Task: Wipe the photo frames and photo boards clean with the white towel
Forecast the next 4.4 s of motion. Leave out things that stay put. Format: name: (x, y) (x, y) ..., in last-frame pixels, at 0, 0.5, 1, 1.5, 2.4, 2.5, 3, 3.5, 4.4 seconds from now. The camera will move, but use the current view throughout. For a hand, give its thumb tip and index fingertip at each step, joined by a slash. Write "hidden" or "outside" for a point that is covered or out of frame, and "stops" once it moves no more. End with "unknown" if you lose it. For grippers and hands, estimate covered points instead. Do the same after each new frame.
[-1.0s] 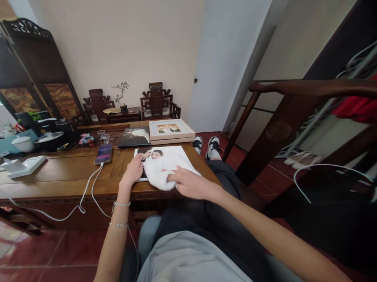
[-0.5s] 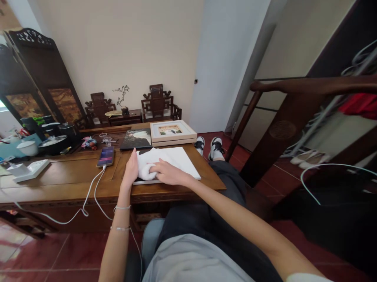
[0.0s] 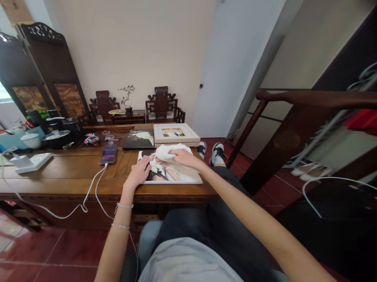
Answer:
white towel: (171, 152) (162, 150) (188, 172) (181, 150) (180, 149) (179, 150) (183, 166) (156, 159) (216, 144)
white wedding photo board with a yellow stand: (168, 166) (168, 166) (168, 166) (168, 166) (168, 166) (168, 166) (168, 166) (168, 166) (184, 132)
left hand: (151, 165)/(153, 158) (150, 165)/(153, 158) (150, 165)/(154, 159) (150, 165)/(153, 158) (151, 165)/(153, 158) (150, 165)/(154, 158) (150, 165)/(153, 158) (137, 151)/(135, 146) (149, 155)/(138, 150)
right hand: (175, 158)/(166, 160) (167, 152)/(162, 156) (206, 186)/(198, 192) (188, 155)/(179, 156) (187, 154)/(178, 155) (187, 156)/(177, 156) (194, 179)/(184, 182) (160, 172)/(148, 172) (198, 136)/(205, 133)

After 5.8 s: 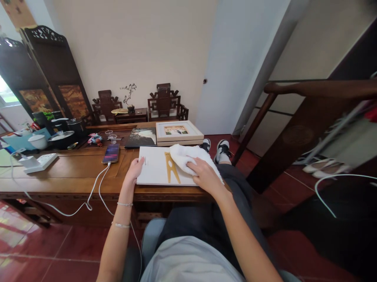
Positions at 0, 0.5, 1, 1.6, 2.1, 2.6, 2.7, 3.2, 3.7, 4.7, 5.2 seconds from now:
white towel: (190, 158) (189, 159) (189, 159) (195, 169) (190, 147) (194, 172) (198, 176) (184, 154) (186, 165) (169, 152) (170, 160)
left hand: (148, 157)/(145, 162) (153, 169)/(144, 160) (153, 167)/(151, 160) (149, 164)/(150, 159) stops
right hand: (197, 174)/(182, 166) (193, 174)/(178, 165) (191, 175)/(176, 166) (212, 184)/(198, 185) (199, 160)/(185, 156) (210, 186)/(192, 189) (216, 192)/(196, 196) (192, 165)/(178, 164) (196, 178)/(181, 179) (169, 161)/(160, 165) (173, 169)/(163, 173)

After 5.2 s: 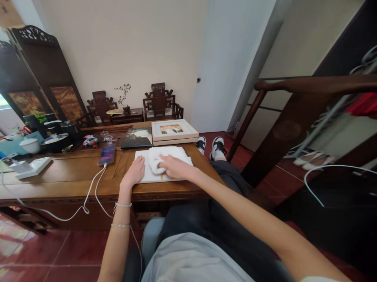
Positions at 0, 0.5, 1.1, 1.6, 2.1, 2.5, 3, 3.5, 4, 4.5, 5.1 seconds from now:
white towel: (166, 159) (168, 169) (158, 158) (159, 154) (161, 169) (150, 148) (166, 157) (186, 168) (179, 152) (179, 154) (185, 166)
left hand: (144, 164)/(146, 159) (144, 164)/(145, 159) (141, 163)/(147, 159) (143, 161)/(147, 158) (144, 156)/(144, 153) (145, 164)/(148, 159) stops
right hand: (169, 168)/(160, 172) (168, 182)/(161, 186) (160, 171)/(151, 173) (159, 165)/(152, 167) (168, 179)/(161, 187) (147, 153)/(145, 156) unknown

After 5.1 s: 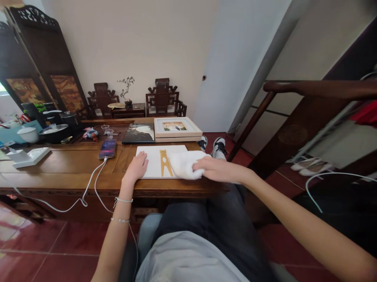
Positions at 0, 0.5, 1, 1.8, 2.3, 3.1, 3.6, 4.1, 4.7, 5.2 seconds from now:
white towel: (188, 164) (180, 145) (196, 173) (175, 170) (168, 153) (163, 155) (162, 154) (158, 168) (148, 144) (183, 147)
left hand: (147, 160)/(149, 155) (147, 160)/(149, 155) (147, 159)/(149, 155) (147, 160)/(149, 155) (147, 160)/(149, 155) (145, 159)/(150, 154) (145, 158)/(150, 155) (136, 147)/(142, 147) (146, 160)/(147, 155) (145, 160)/(146, 155)
right hand: (205, 172)/(194, 178) (185, 153)/(174, 155) (217, 188)/(202, 194) (179, 183)/(167, 188) (168, 164)/(161, 166) (165, 168)/(156, 170) (163, 164)/(155, 167) (164, 180)/(155, 188) (140, 148)/(141, 147) (189, 155)/(180, 157)

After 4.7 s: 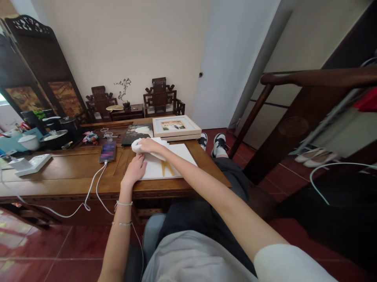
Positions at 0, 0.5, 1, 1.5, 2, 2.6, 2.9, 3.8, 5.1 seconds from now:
white towel: (147, 145) (183, 146) (183, 151) (190, 159) (179, 145) (196, 169) (182, 148) (182, 151) (175, 161)
right hand: (140, 150)/(140, 149) (189, 153)/(180, 156) (190, 164)/(178, 165) (195, 173)/(191, 174) (180, 152)/(177, 152) (204, 184)/(201, 186) (184, 157)/(182, 158) (184, 161)/(183, 163) (171, 174)/(165, 174)

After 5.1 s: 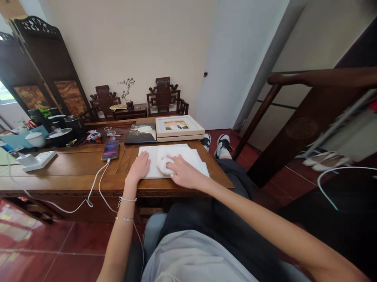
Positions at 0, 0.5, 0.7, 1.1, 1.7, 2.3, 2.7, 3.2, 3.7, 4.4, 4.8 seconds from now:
white towel: (177, 161) (171, 151) (169, 150) (168, 164) (168, 166) (158, 152) (163, 163) (151, 144) (184, 144) (180, 144) (187, 155)
right hand: (173, 174)/(166, 173) (165, 159)/(162, 159) (164, 162)/(158, 161) (168, 177)/(164, 177) (166, 183)/(161, 184) (153, 166)/(148, 167) (167, 176)/(165, 177) (147, 147)/(146, 149) (183, 147)/(180, 149) (182, 147)/(179, 149) (189, 163)/(187, 165)

